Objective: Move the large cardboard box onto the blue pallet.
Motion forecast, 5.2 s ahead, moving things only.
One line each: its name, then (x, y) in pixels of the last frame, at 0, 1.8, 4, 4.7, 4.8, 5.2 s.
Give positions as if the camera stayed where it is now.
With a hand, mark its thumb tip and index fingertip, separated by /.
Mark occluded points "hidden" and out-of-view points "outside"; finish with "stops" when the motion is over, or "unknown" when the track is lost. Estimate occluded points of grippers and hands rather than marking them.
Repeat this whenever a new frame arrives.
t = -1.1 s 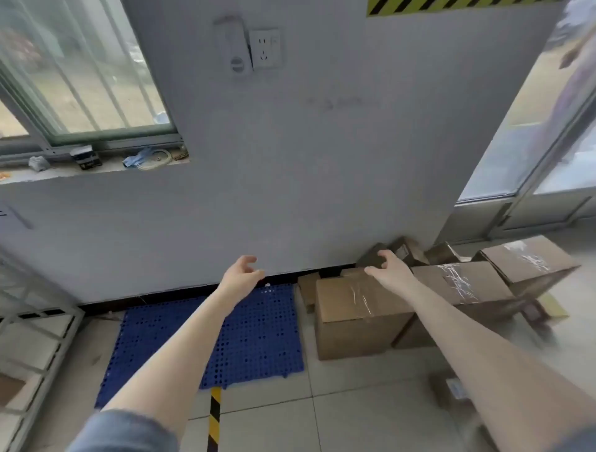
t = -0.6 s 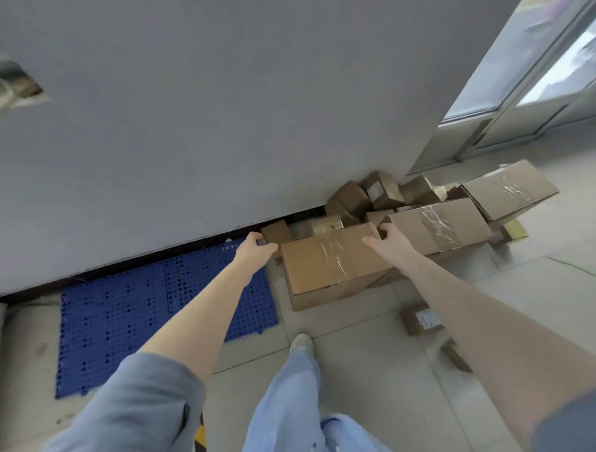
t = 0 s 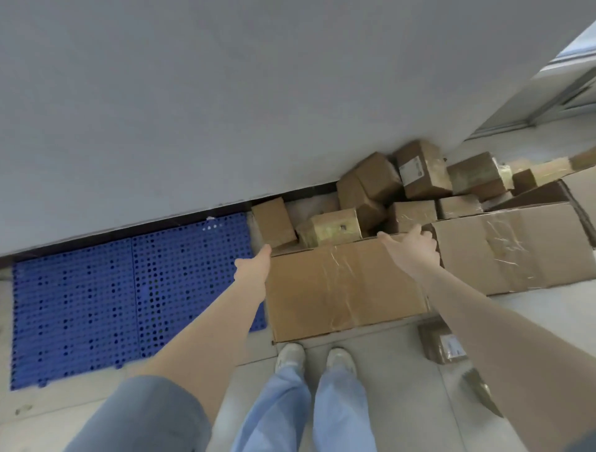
large cardboard box with white label: (346, 287) outside outside outside stops
left hand: (268, 246)/(237, 263) outside outside outside outside unknown
right hand: (382, 230)/(419, 223) outside (10, 385)/(37, 380) outside outside outside

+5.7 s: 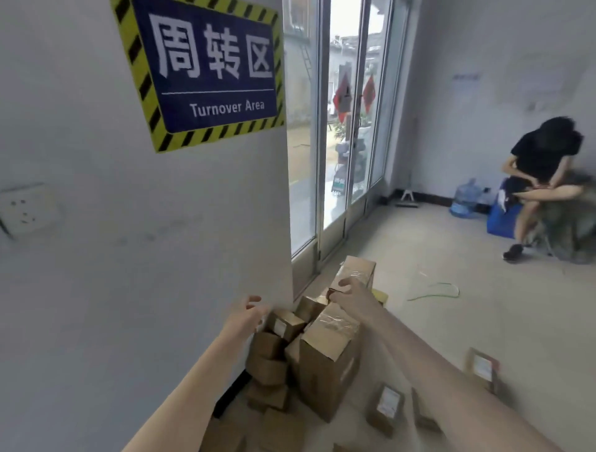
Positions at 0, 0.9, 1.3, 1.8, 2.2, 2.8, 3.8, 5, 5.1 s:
large taped cardboard box: (331, 359) (331, 359) (343, 344) (340, 349) (339, 345) (376, 370) outside outside outside
left hand: (266, 308)/(262, 302) (309, 281)/(306, 285) (314, 313)/(303, 333) (309, 322)/(299, 344) (311, 325)/(300, 347) (335, 366)/(329, 386) outside outside outside
right hand: (330, 295)/(337, 285) (349, 261)/(354, 263) (336, 287)/(346, 290) (332, 295)/(349, 298) (335, 298)/(350, 300) (369, 301)/(385, 302) outside outside outside

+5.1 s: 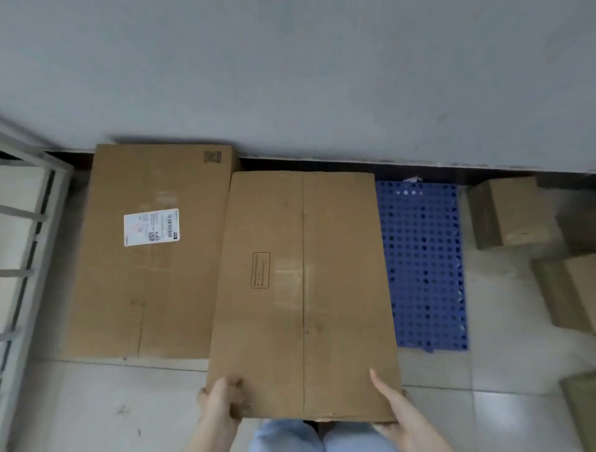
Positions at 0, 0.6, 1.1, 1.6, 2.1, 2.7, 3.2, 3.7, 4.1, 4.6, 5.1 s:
large taped cardboard box: (304, 294) (303, 275) (302, 270) (348, 231) stops
left hand: (239, 382)/(226, 383) (263, 310)/(248, 305) (264, 369)/(266, 374) (259, 294)/(232, 284) unknown
right hand: (359, 370)/(364, 378) (366, 351)/(382, 346) (344, 361)/(352, 367) (380, 306)/(410, 295) unknown

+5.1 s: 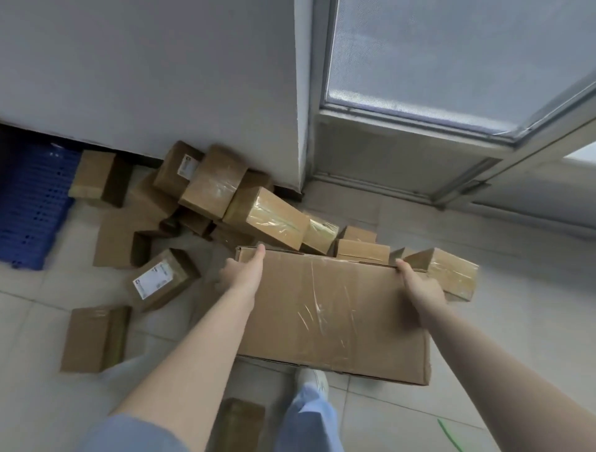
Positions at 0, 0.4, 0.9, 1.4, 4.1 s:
large taped cardboard box: (333, 317) (332, 368) outside hidden hidden
left hand: (260, 243)/(233, 261) (222, 303)/(207, 319) outside unknown
right hand: (400, 257)/(422, 282) (414, 324)/(429, 344) outside unknown

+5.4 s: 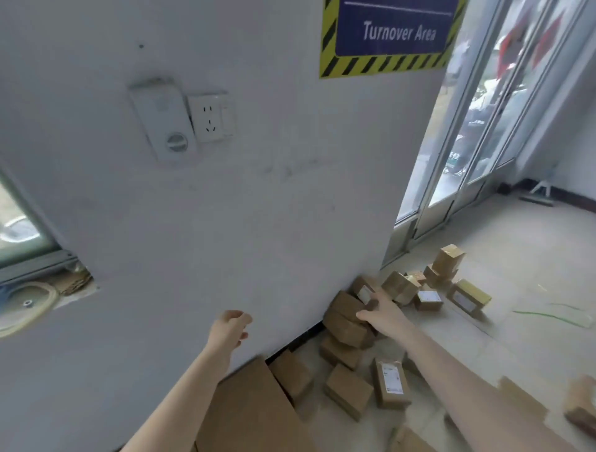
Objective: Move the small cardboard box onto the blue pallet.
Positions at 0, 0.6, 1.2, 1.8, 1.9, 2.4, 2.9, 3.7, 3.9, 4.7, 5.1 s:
small taped cardboard box: (449, 259) (449, 259) (449, 259) (449, 259) (449, 259) (449, 259) (449, 259) (447, 255) (448, 245) (574, 225) outside
small taped cardboard box: (440, 277) (440, 277) (440, 277) (440, 277) (440, 277) (440, 277) (440, 277) (452, 268) (460, 250) (492, 190) (549, 237)
left hand: (248, 319)/(245, 317) (492, 276)/(480, 271) (493, 231)/(473, 232) (537, 205)/(517, 206) (532, 201)/(511, 202) (522, 216)/(501, 217) (477, 246)/(458, 235) (460, 255)/(442, 243) (461, 238)/(438, 236) outside/(595, 236) outside
right hand: (356, 314)/(370, 294) outside outside outside outside/(588, 196) (541, 202)/(532, 201) (485, 244)/(477, 237) (466, 265)/(459, 255) (474, 246)/(473, 238) (547, 171)/(509, 192) outside/(569, 229)

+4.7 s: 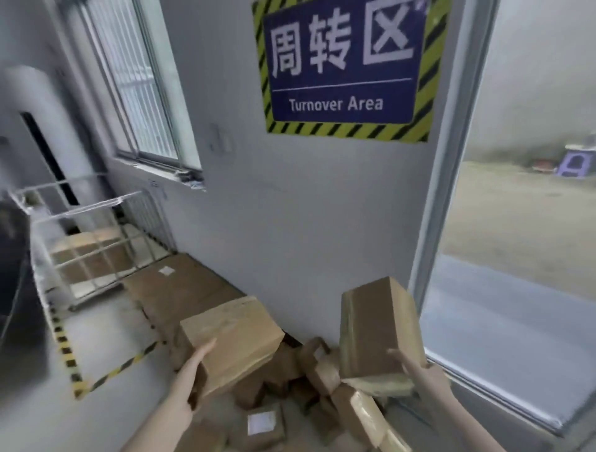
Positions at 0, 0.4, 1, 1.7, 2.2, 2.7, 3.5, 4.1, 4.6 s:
small taped cardboard box: (233, 343) outside outside (66, 251) (150, 263) (202, 271) (227, 290) (218, 280) (218, 280)
small taped cardboard box: (380, 336) (230, 329) (102, 280) (146, 260) (190, 276) (221, 287) (237, 298) (228, 288) (228, 288)
left hand: (220, 340)/(211, 358) outside outside (54, 242)/(59, 254) unknown
right hand: (391, 354)/(410, 377) (203, 332)/(239, 352) (74, 279)/(94, 293) (126, 250)/(143, 267) unknown

